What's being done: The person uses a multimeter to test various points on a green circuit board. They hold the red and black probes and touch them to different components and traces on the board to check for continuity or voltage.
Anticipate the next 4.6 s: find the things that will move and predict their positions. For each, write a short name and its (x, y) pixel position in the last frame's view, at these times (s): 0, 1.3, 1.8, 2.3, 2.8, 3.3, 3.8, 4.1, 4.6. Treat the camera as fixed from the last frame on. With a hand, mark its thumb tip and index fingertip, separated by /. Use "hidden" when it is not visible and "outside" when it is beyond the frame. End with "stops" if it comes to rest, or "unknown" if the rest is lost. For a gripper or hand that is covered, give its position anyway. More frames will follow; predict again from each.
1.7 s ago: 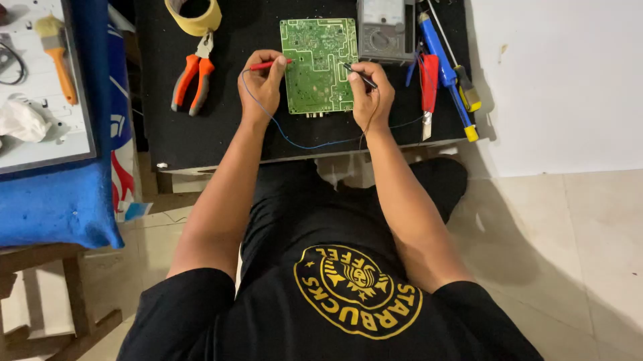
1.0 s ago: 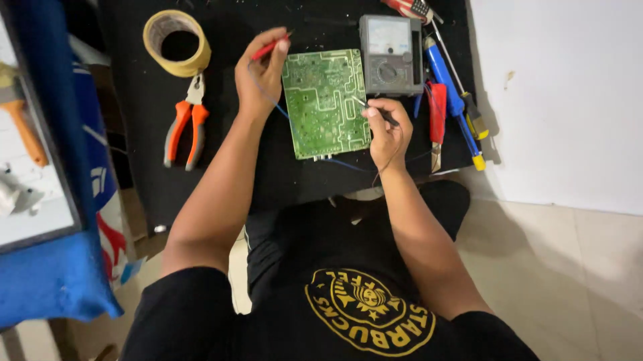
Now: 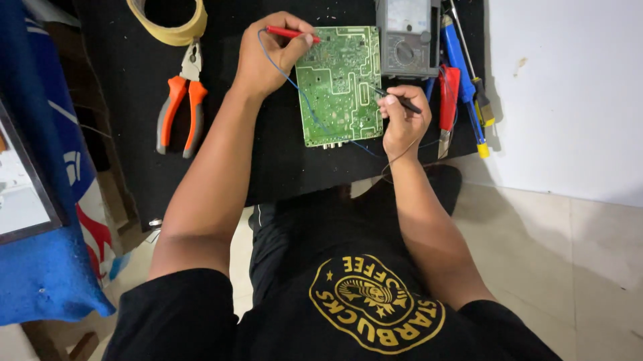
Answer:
black multimeter probe: (398, 99) (367, 90) (353, 90) (356, 84) (345, 76) stops
left hand: (308, 37)/(311, 37) (309, 49)/(317, 51) (309, 44)/(307, 42) (305, 47)/(305, 43) (304, 50)/(306, 45) (300, 50)/(307, 43) (303, 48)/(307, 42) stops
right hand: (392, 96)/(391, 93) (357, 86)/(357, 76) (345, 90)/(345, 80) (349, 85)/(349, 73) (338, 72)/(337, 63) stops

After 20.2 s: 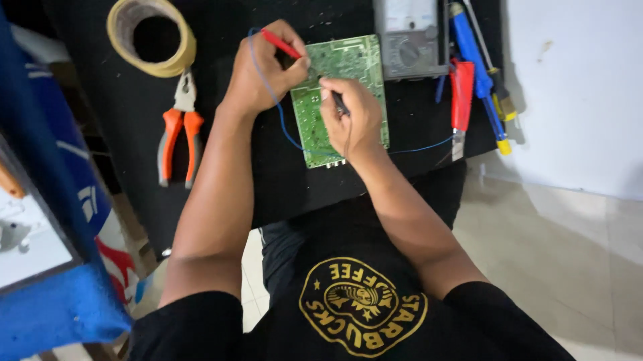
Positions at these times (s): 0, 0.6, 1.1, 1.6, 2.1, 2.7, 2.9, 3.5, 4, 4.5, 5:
black multimeter probe: (335, 96) (342, 94) (342, 96) (340, 96) (336, 98) (336, 97) (337, 97) (343, 95) (351, 85) (350, 84) (347, 79)
left hand: (301, 63)/(300, 57) (300, 59)/(298, 56) (302, 62)/(301, 58) (302, 65)/(301, 63) (303, 65)/(301, 60) (302, 66)/(299, 60) (300, 65)/(300, 60) (302, 65)/(298, 61) (302, 64)/(299, 59) (305, 53)/(299, 51) (311, 54)/(304, 53)
right hand: (327, 89)/(323, 84) (330, 90)/(329, 83) (330, 91)/(329, 87) (329, 91)/(328, 85) (326, 93)/(323, 87) (327, 93)/(324, 87) (327, 93)/(325, 87) (332, 91)/(331, 81) (343, 86)/(342, 75) (344, 83)/(342, 72) (339, 79)/(339, 66)

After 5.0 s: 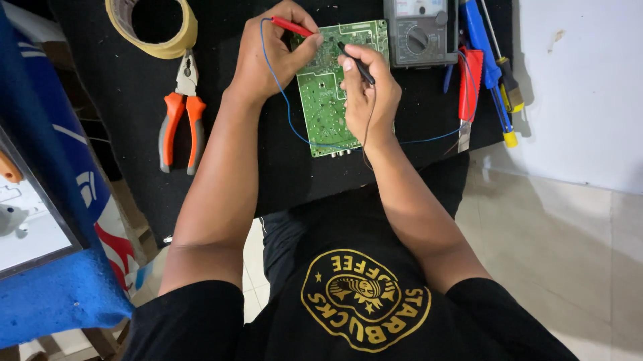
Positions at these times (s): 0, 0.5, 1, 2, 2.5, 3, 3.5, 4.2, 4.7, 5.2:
red multimeter probe: (294, 27) (296, 25) (292, 21) (296, 18) (290, 12) (291, 12) (282, 8) (268, 1) (274, 1) (269, 5)
black multimeter probe: (357, 63) (358, 65) (351, 71) (350, 72) (399, 73) (421, 101) (418, 96) (429, 97) (425, 98) (423, 99)
left hand: (320, 37)/(313, 35) (322, 34)/(314, 35) (320, 29)/(313, 29) (322, 21)/(316, 21) (317, 12)/(310, 18) (310, 5)/(310, 10) (309, 6)/(305, 10) (298, 5)/(289, 5) (302, 10)/(296, 7) (298, 16)/(289, 11)
right hand: (348, 64)/(349, 50) (351, 62)/(348, 51) (342, 69)/(339, 56) (344, 71)/(343, 54) (389, 69)/(393, 56) (418, 92)/(414, 90) (407, 94)/(413, 86) (415, 96)/(418, 89) stops

